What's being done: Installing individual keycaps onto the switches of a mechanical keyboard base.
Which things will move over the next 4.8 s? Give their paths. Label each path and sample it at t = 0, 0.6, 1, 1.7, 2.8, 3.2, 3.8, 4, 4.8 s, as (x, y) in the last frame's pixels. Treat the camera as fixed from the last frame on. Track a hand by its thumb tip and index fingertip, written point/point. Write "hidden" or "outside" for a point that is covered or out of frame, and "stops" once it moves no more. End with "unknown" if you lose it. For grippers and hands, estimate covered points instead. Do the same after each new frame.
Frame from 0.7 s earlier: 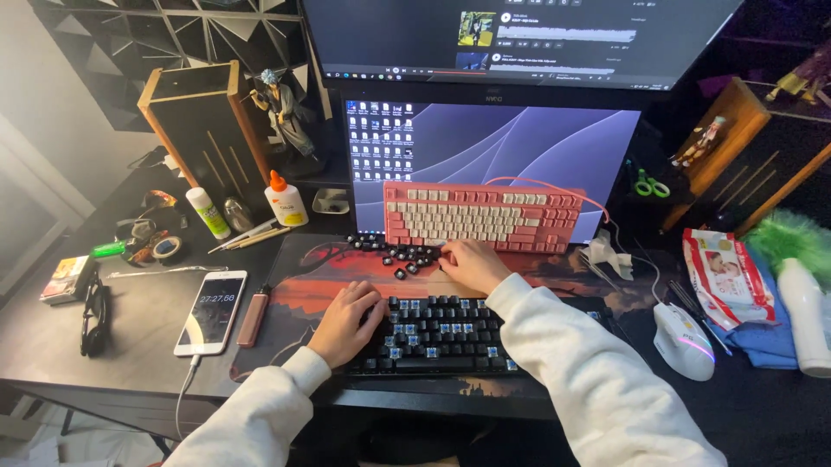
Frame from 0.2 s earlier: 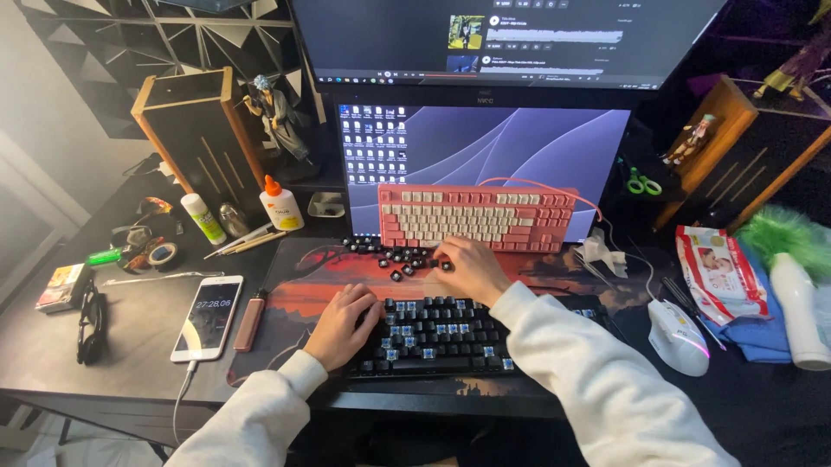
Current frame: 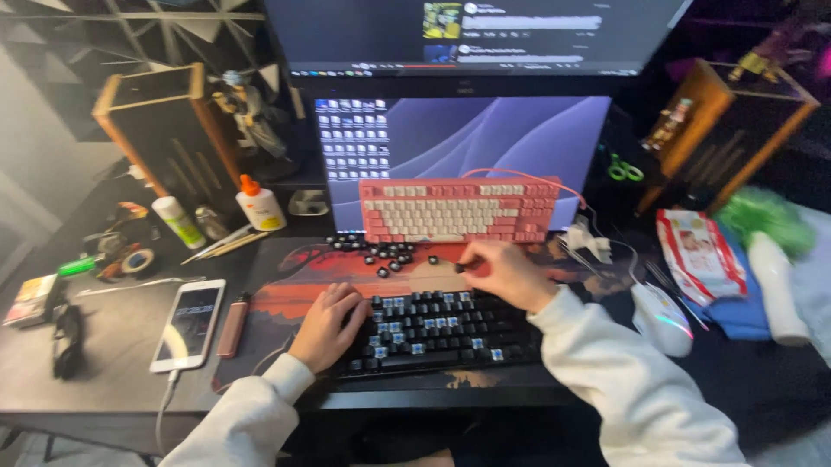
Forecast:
black keycap: (461, 267) (544, 298) (544, 297) (545, 300) hidden hidden hidden hidden hidden
black keycap: (432, 259) (432, 259) (432, 259) (432, 259) (455, 282) (485, 295) (556, 299) (585, 301) (586, 326)
right hand: (461, 277)/(461, 262) (545, 306)/(542, 299) (545, 306)/(542, 299) (543, 317)/(549, 314) (457, 291)/(443, 272) (481, 307)/(472, 289) (556, 309)/(549, 292) (585, 314)/(578, 296) (588, 336)/(577, 323)

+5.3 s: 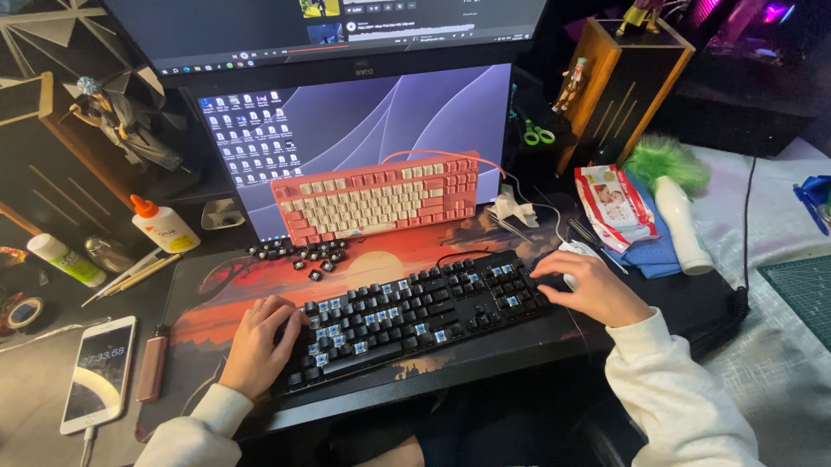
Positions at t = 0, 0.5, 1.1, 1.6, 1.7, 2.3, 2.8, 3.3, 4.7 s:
left hand: (299, 317)/(306, 323) (394, 317)/(394, 308) (533, 290)/(534, 295) (525, 287)/(519, 299) (530, 290)/(519, 298) (519, 299)/(523, 298) (514, 305)/(513, 294) (503, 304)/(510, 300) (482, 358)/(489, 310)
right hand: (539, 292)/(530, 279) (539, 289)/(531, 274) (546, 283)/(540, 273) (548, 287)/(539, 273) (549, 287)/(540, 272) (546, 291)/(548, 272) (535, 301)/(530, 287) (535, 307)/(523, 295) (528, 315)/(524, 283)

